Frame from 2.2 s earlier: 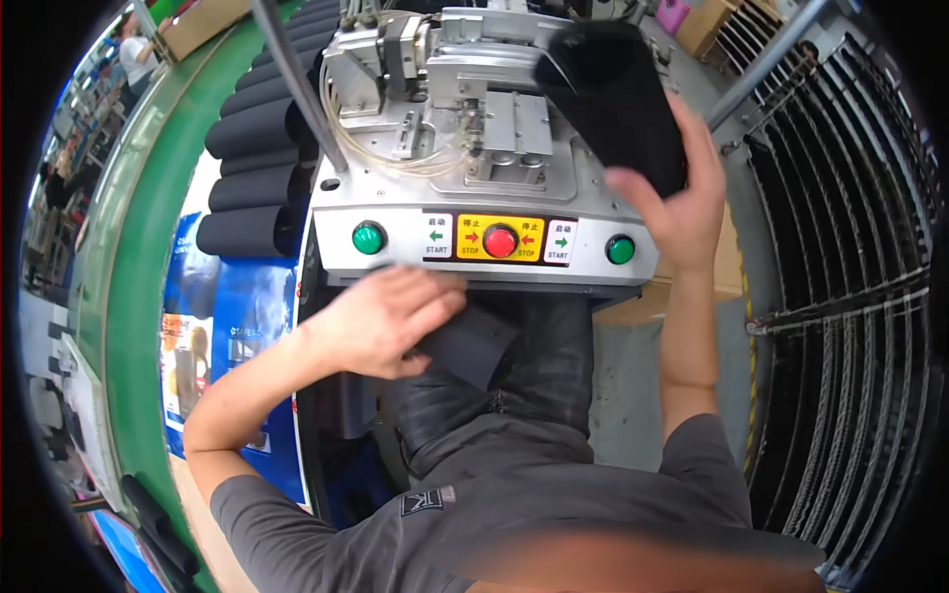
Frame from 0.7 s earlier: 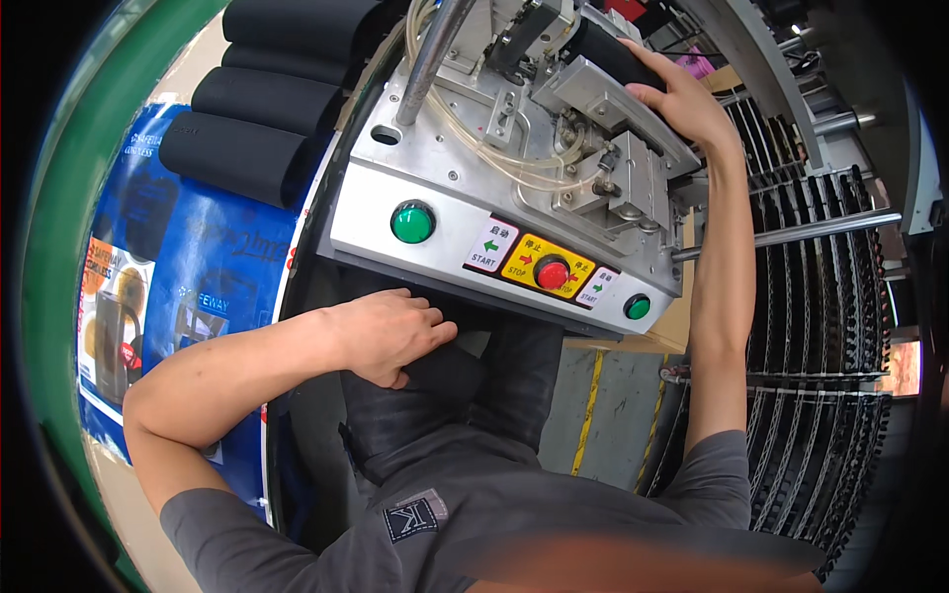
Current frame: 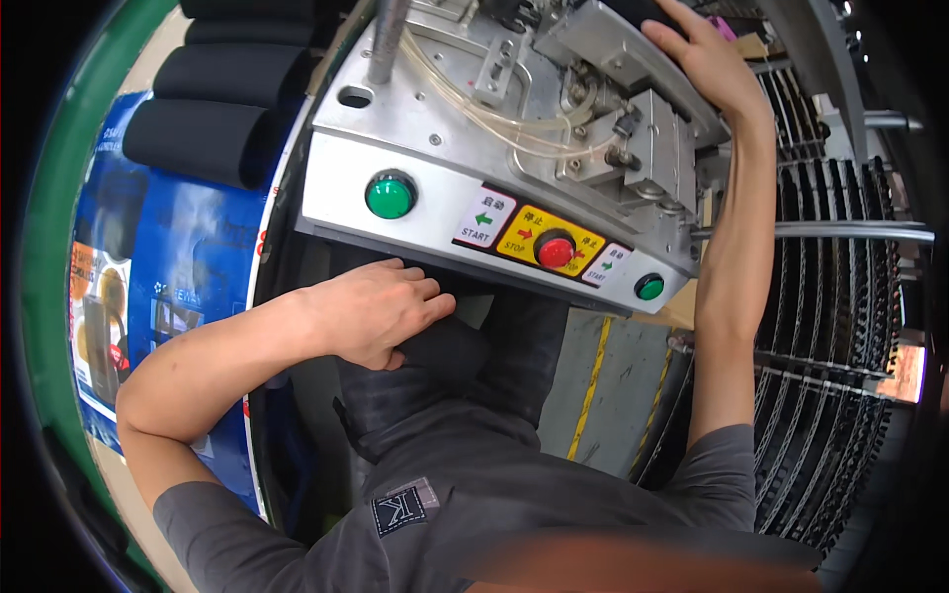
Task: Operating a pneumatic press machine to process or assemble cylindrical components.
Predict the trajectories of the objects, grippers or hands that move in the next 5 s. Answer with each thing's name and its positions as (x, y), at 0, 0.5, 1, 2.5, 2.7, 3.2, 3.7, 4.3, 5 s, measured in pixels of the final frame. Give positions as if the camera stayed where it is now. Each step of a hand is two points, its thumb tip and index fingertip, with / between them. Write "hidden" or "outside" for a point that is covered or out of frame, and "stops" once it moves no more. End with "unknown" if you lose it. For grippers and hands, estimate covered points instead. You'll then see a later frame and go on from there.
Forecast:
black fabric sleeve: (433, 347) (433, 319) (386, 265) (301, 234) (293, 228) (288, 209) (215, 9) (241, 29) (226, 34)
black fabric sleeve: (641, 12) hidden hidden hidden hidden hidden (654, 36) stops
left hand: (394, 350)/(432, 307) (397, 337)/(440, 282) (347, 290)/(370, 234) (250, 211)/(351, 168) (227, 194)/(338, 166) (240, 186)/(328, 167) (171, 69)/outside (201, 56)/outside unknown
right hand: (644, 34)/(641, 15) (718, 108)/(726, 79) (621, 280)/(639, 247) (453, 276)/(410, 293) (344, 336)/(319, 374) (375, 274)/(364, 282) (404, 294)/(401, 294) (408, 280)/(406, 283) (419, 280)/(418, 281)

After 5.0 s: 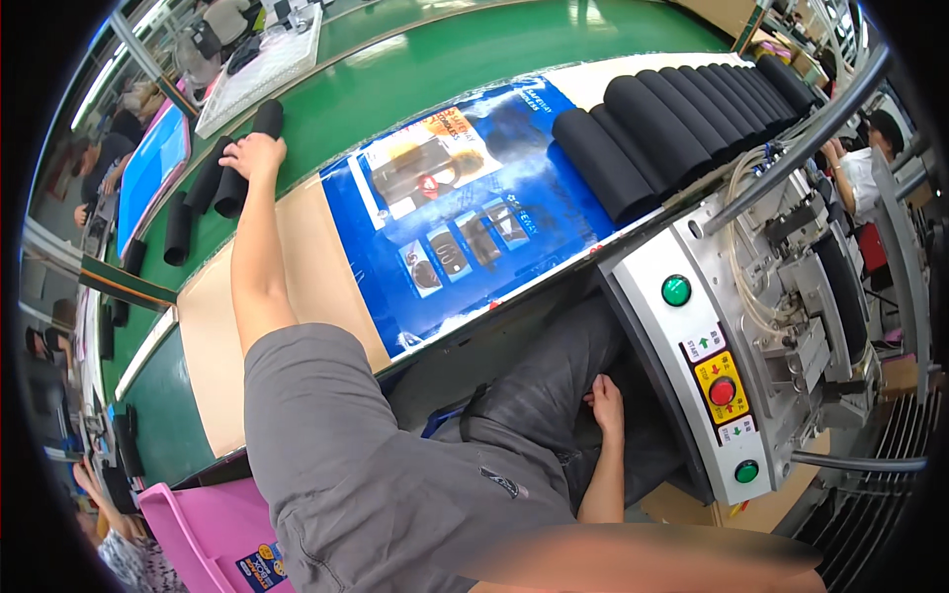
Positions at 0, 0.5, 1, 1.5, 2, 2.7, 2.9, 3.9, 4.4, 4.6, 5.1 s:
black fabric sleeve: (841, 294) (841, 294) (841, 294) (841, 294) (841, 294) (847, 331) (658, 420) (596, 409) stops
black fabric sleeve: (264, 133) (477, 94) (656, 380) (656, 370) (711, 437) (730, 492) (813, 462) (839, 272) (838, 265) (836, 266) hidden
left hand: (272, 134)/(245, 139) (412, 73)/(409, 23) (630, 377)/(681, 313) (621, 383)/(650, 325) (726, 425)/(755, 389) (814, 309)/(868, 312) (622, 401)/(688, 412) (575, 393)/(617, 392) unknown
right hand: (596, 377)/(590, 379) (608, 380)/(616, 362) (612, 413)/(641, 358) (616, 381)/(675, 358) (649, 446)/(697, 402) (726, 526)/(739, 469) (769, 474)/(819, 461) (840, 307)/(853, 264) (837, 302)/(851, 262) (836, 299)/(847, 263) (826, 315)/(837, 301)

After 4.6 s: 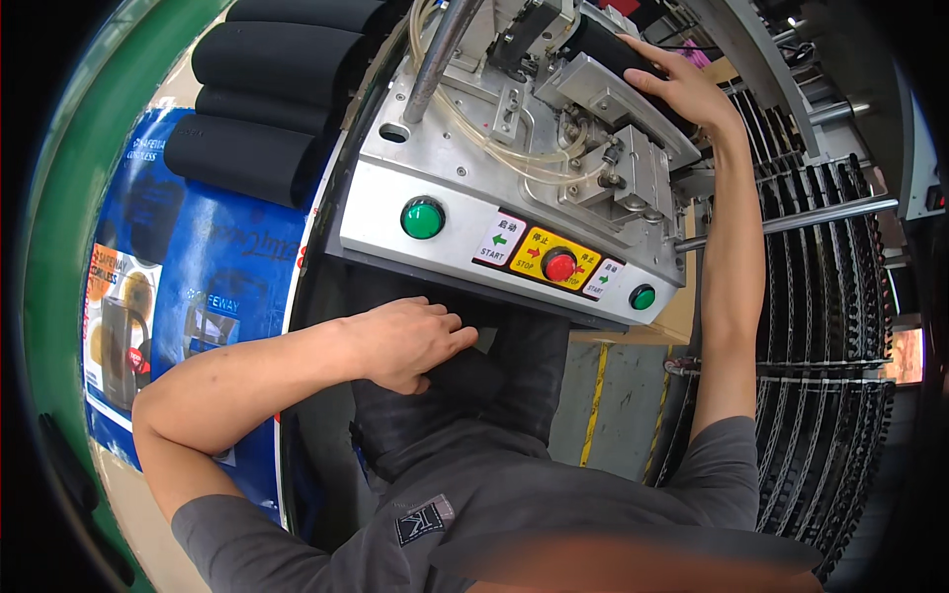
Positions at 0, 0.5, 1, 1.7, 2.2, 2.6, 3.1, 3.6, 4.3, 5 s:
black fabric sleeve: (454, 371) (456, 364) (413, 293) (424, 284) (421, 287) (420, 283) (422, 290) (419, 298) (285, 130) (246, 111)
black fabric sleeve: (611, 49) hidden hidden hidden hidden hidden hidden hidden (662, 91) (662, 91)
left hand: (418, 376)/(456, 337) (420, 368)/(456, 330) (376, 326)/(406, 269) (375, 298)/(412, 257) (377, 302)/(413, 255) (380, 305)/(413, 253) (385, 314)/(414, 256) (379, 321)/(409, 259) (217, 101)/(276, 84) (197, 135)/(257, 65)
right hand: (626, 80)/(619, 37) (625, 103)/(626, 79) (690, 263)/(712, 244) (472, 287)/(463, 260) (463, 282)/(451, 256) (471, 283)/(462, 265) (473, 284)/(475, 275) (472, 281)/(473, 273) (420, 319)/(410, 323) (417, 319)/(417, 314)

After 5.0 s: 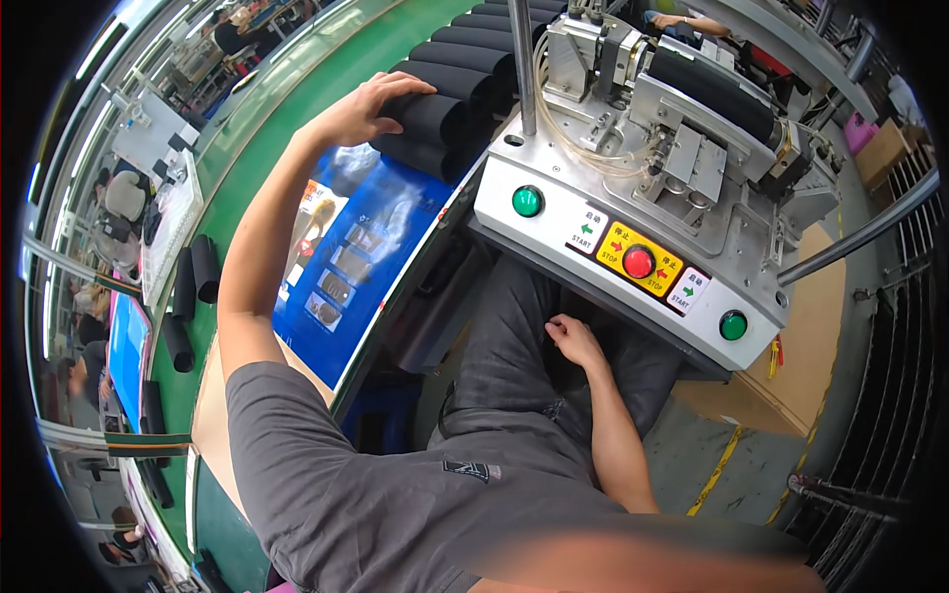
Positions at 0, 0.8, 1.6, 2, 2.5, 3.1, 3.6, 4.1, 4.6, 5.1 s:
black fabric sleeve: (712, 92) (712, 92) (712, 92) (712, 92) (712, 92) (712, 92) (712, 92) (712, 90) (578, 321) (544, 337)
black fabric sleeve: (205, 267) (205, 267) (234, 157) (539, 310) (586, 313) (571, 302) (630, 307) (677, 354) (769, 337) (697, 67)
left hand: (392, 126)/(432, 90) (361, 171)/(355, 117) (238, 198)/(225, 180) (492, 267)/(522, 257) (507, 322)/(528, 329) (515, 340)/(523, 296) (591, 350)/(602, 280) (692, 107)/(709, 79) (533, 319)/(594, 282) (520, 339)/(554, 310)
right hand: (549, 327)/(553, 326) (548, 330)/(550, 330) (564, 325)/(562, 315) (593, 321)/(571, 295) (537, 364)/(552, 270) (514, 362)/(545, 292) (575, 369)/(614, 289) (679, 397)/(670, 324) (724, 386)/(757, 313) (733, 106)/(731, 53)

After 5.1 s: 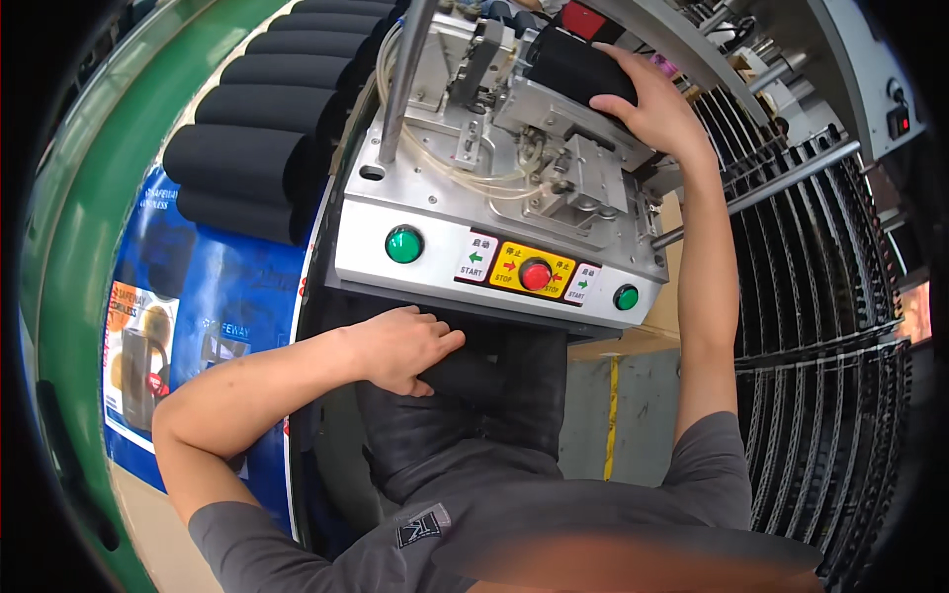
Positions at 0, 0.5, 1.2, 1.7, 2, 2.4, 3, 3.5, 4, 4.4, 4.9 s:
black fabric sleeve: (452, 374) (455, 382) (457, 390) (438, 349) (404, 316) (404, 312) (279, 201) outside outside stops
black fabric sleeve: (581, 68) (563, 69) (552, 74) hidden hidden hidden hidden hidden hidden hidden (578, 89)
left hand: (424, 383)/(446, 341) (428, 391)/(449, 349) (427, 395)/(449, 354) (409, 375)/(430, 314) (385, 348)/(402, 292) (373, 330)/(395, 280) (238, 194)/(305, 160) (305, 8)/outside (310, 8)/outside outside unknown
right hand: (601, 100)/(604, 48) (581, 95)/(580, 60) (563, 96)/(559, 64) (661, 183)/(674, 148) (634, 277)/(657, 253) (476, 340)/(462, 316) (422, 370)/(414, 359) (427, 358)/(424, 348) (426, 358)/(421, 351) (424, 356)/(420, 350) (423, 366)/(422, 359)

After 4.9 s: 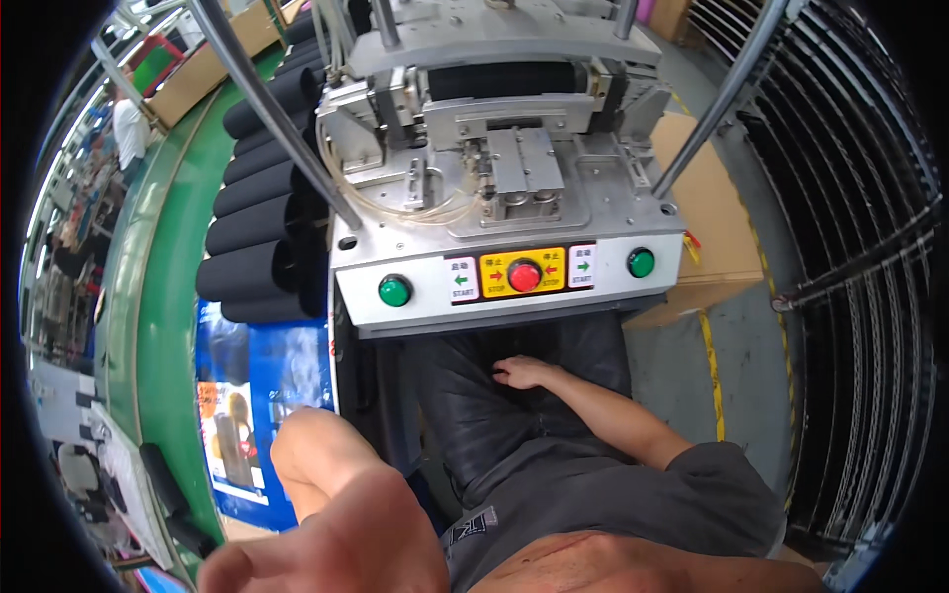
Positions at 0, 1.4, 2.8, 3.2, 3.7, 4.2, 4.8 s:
black fabric sleeve: (501, 79) (501, 79) (500, 76) (519, 357) (497, 401) (503, 410) (500, 408)
black fabric sleeve: (160, 477) (160, 477) (583, 304) (633, 139) (484, 62) (477, 66) (475, 65)
left hand: outside (175, 431)/(149, 421) (490, 95)/(493, 62) (479, 358)/(506, 302) (467, 412)/(486, 376) stops
right hand: (496, 377)/(497, 370) (503, 375)/(499, 363) (643, 342)/(563, 314) (637, 210)/(654, 119) (514, 74)/(486, 36) (521, 71)/(492, 31) (519, 71)/(492, 40)

